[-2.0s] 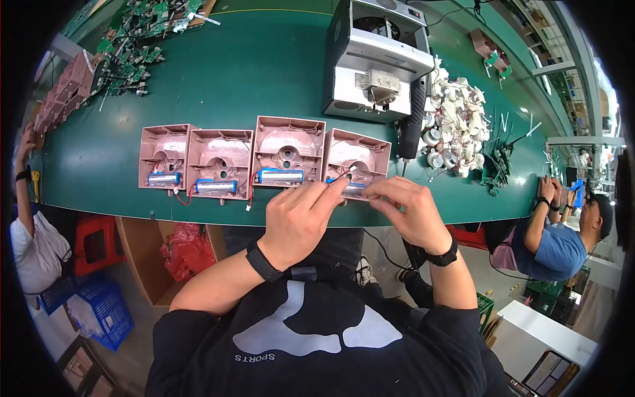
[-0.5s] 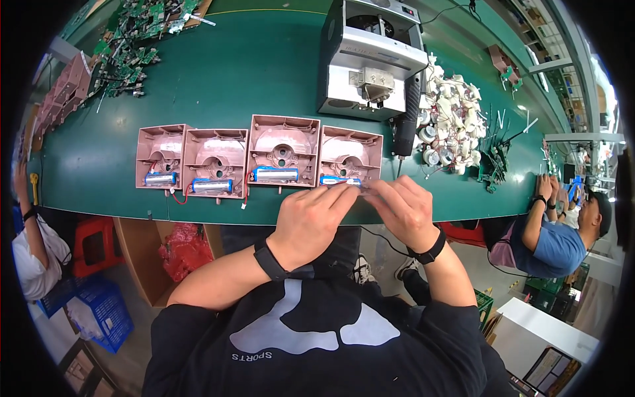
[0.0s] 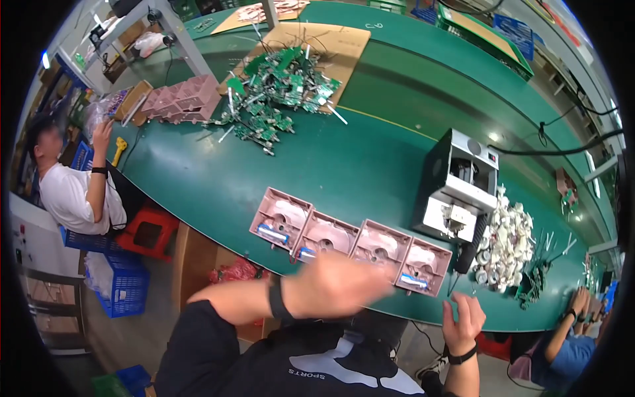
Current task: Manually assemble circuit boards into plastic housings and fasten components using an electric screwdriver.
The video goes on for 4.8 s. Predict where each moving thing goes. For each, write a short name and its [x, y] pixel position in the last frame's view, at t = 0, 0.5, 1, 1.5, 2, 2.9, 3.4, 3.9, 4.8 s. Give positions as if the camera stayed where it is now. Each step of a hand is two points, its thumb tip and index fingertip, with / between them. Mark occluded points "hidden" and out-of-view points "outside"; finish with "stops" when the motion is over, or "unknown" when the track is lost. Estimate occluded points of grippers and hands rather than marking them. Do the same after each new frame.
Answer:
green circuit board with wire: hidden hidden hidden [392, 139] [378, 141] [500, 73] [463, 293] [522, 342] [475, 328]
left hand: [380, 284]/[388, 270] [258, 143]/[271, 124] [331, 95]/[334, 67] [322, 112]/[320, 90] [286, 109]/[293, 97] [399, 208]/[405, 184] [406, 330]/[415, 327] [409, 310]/[438, 259] [407, 288]/[442, 256]
right hand: [446, 304]/[453, 296] [445, 304]/[449, 296] [430, 301]/[436, 292] [425, 303]/[432, 294] [397, 153]/[399, 148] [508, 107]/[500, 96] [447, 316]/[452, 303] [486, 344]/[499, 338] [447, 325]/[459, 329]

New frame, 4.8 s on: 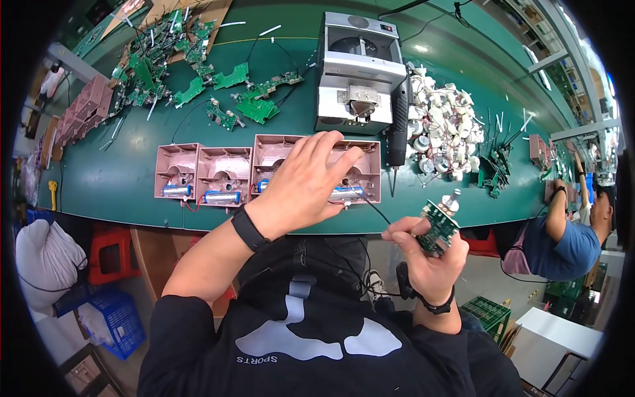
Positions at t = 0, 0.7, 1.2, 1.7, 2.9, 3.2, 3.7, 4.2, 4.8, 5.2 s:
pink plastic housing with battery: [355, 171] [368, 180] [362, 178] [363, 194] [353, 173] stops
pink plastic housing with battery: [276, 161] [276, 161] [276, 161] [276, 161] [276, 161] [276, 161] [276, 161] [294, 168] [300, 177] [300, 173]
green circuit board with wire: [437, 227] [364, 244] [343, 244] [352, 248] [335, 226] [321, 231] stops
green circuit board with wire: [224, 115] [224, 115] [224, 115] [224, 115] [233, 117] [278, 97] [356, 198] [425, 274] [400, 261] [355, 286]
left hand: [338, 201]/[360, 151] [341, 218]/[360, 189] [327, 222]/[353, 200] [336, 234]/[355, 216] [221, 111]/[226, 101] [259, 119]/[263, 100] [330, 210]/[335, 195] [282, 186]/[306, 135] [284, 199]/[314, 136] [284, 206]/[299, 150]
right hand: [398, 231]/[414, 232] [349, 239]/[355, 229] [385, 250]/[390, 243] [360, 212]/[351, 199] [349, 230]/[351, 223] [323, 183]/[327, 157] [297, 215]/[290, 195] [375, 231]/[391, 207] [361, 229]/[367, 199] [316, 237]/[327, 222]

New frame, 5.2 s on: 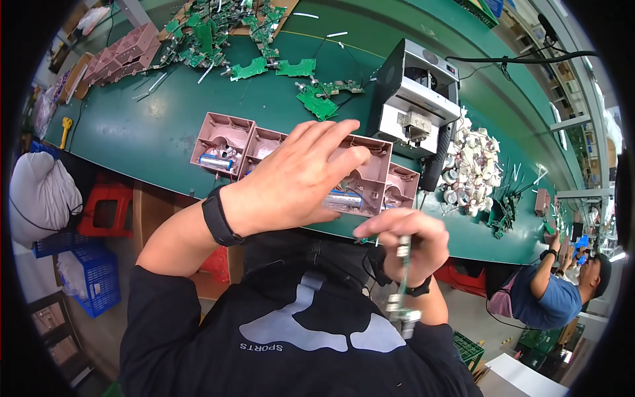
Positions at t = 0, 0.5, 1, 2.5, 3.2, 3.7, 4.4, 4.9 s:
pink plastic housing with battery: [357, 177] [358, 179] [340, 199] [341, 169] stops
pink plastic housing with battery: [264, 147] [264, 147] [264, 147] [264, 147] [264, 147] [281, 167] [277, 152] [258, 151]
green circuit board with wire: [402, 283] [308, 266] [323, 285] [323, 210] stops
green circuit board with wire: hidden hidden hidden [316, 69] [322, 82] [306, 143] [266, 193] [244, 221]
left hand: [330, 202]/[367, 156] [320, 214]/[332, 191] [312, 237]/[325, 213] [306, 81]/[305, 72] [258, 142]/[253, 64] [262, 184]/[285, 132] [261, 191]/[267, 165] [251, 194]/[259, 170]
right hand: [376, 236]/[389, 224] [334, 251]/[332, 250] [330, 223]/[327, 201] [356, 226]/[364, 214] [346, 96]/[327, 102] [341, 152]/[316, 161] [284, 205]/[279, 191] [263, 229]/[252, 214]

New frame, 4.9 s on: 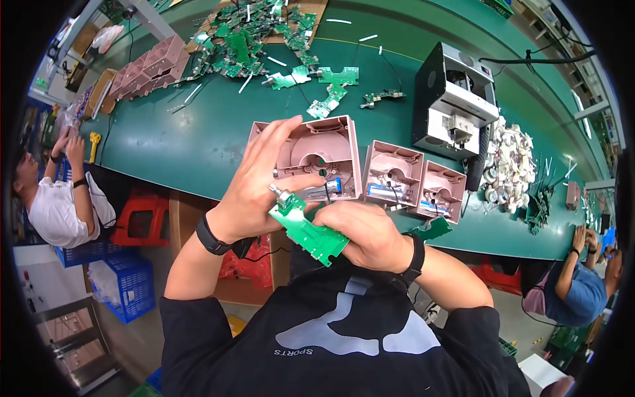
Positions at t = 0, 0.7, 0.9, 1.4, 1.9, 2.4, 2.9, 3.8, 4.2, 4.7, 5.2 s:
pink plastic housing with battery: [316, 161] [312, 191] [313, 154] [337, 157] stops
pink plastic housing with battery: [258, 134] [258, 134] [258, 134] [258, 134] [258, 134] [273, 157] [250, 146] [250, 159] [245, 157] [251, 161] [238, 175]
green circuit board with wire: [310, 230] [300, 293] [308, 216] [322, 202] stops
green circuit board with wire: [383, 97] [383, 97] [383, 97] [383, 97] [366, 101] [369, 104] [399, 48] [323, 246] [313, 249] [252, 254] [231, 275]
left hand: [308, 203]/[318, 179] [291, 227]/[306, 208] [298, 196]/[311, 172] [320, 186]/[331, 169] [311, 180]/[330, 151] [255, 184]/[269, 118] [254, 176]/[240, 115] [263, 184]/[232, 124] [255, 185]/[223, 124] [258, 196]/[249, 156] [243, 213]/[243, 192]
right hand: [324, 237]/[316, 223] [337, 202]/[327, 189] [334, 215]/[333, 214] [339, 216]/[347, 218] [380, 97]/[380, 92] [383, 106]/[383, 107] [407, 75]/[414, 81] [350, 238]/[338, 218] [346, 241]/[335, 220] [304, 252]/[292, 234] [273, 271]/[261, 263]

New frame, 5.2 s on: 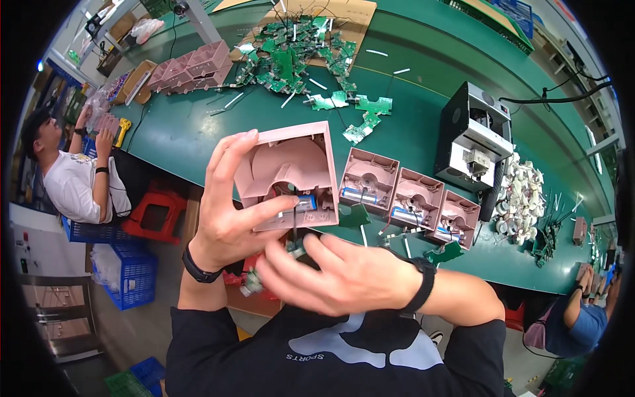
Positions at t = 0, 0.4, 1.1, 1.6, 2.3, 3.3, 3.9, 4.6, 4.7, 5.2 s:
pink plastic housing with battery: [288, 179] [267, 202] [310, 164] [317, 165] [323, 163] stops
green circuit board with wire: [268, 268] [281, 268] [293, 197] stops
small white motor with wires: hidden hidden hidden hidden hidden hidden hidden [525, 168] [529, 166] [577, 141]
left hand: [281, 215]/[289, 195] [261, 244]/[265, 225] [293, 187]/[306, 176] [296, 184]/[315, 171] [396, 227]/[411, 211] [408, 275]/[428, 260] [413, 283]/[427, 270] [435, 300]/[449, 290] [434, 298]/[448, 289] [523, 191]/[523, 207]
right hand: [305, 270]/[297, 261] [325, 204]/[317, 164] [308, 232]/[312, 228] [377, 286]/[378, 276] [419, 243]/[420, 221] [537, 187]/[545, 173] [543, 165]/[540, 160] [520, 172]/[523, 169] [522, 172]/[525, 166] [573, 148]/[573, 137]

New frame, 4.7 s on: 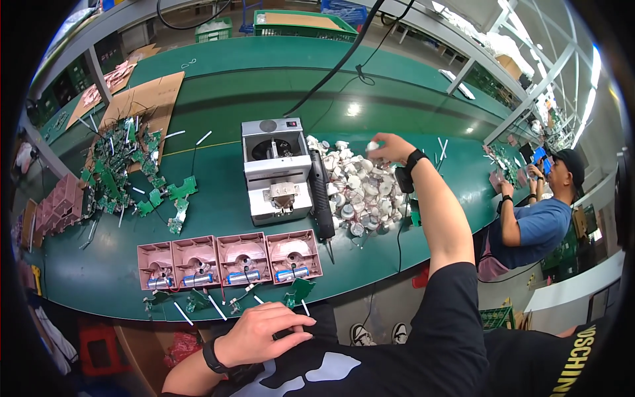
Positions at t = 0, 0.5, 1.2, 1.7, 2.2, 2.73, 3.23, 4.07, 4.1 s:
small white motor with wires: [373, 147] [400, 95] [386, 131] [349, 195] [301, 294] [257, 314] [266, 320] [257, 351] [259, 352]
small white motor with wires: hidden hidden [359, 179] [338, 218] [313, 274] [271, 298] [279, 308] [259, 333] [260, 334]
small white motor with wires: hidden hidden hidden hidden hidden [392, 121] [367, 163] [275, 325] [278, 327]
left hand: [305, 337]/[312, 324] [335, 195]/[353, 206] [338, 157]/[361, 164] [322, 195]/[346, 198] [297, 265]/[319, 255] [257, 284]/[275, 286] [270, 292]/[288, 293] [274, 338]/[287, 319] [278, 342]/[289, 321]
right hand: [367, 158]/[369, 149] [395, 106]/[395, 94] [384, 149]/[382, 123] [344, 218]/[354, 172] [378, 146]/[382, 137] [387, 127]/[386, 121] [369, 168]/[364, 152] [290, 334]/[278, 309] [291, 338]/[280, 312]

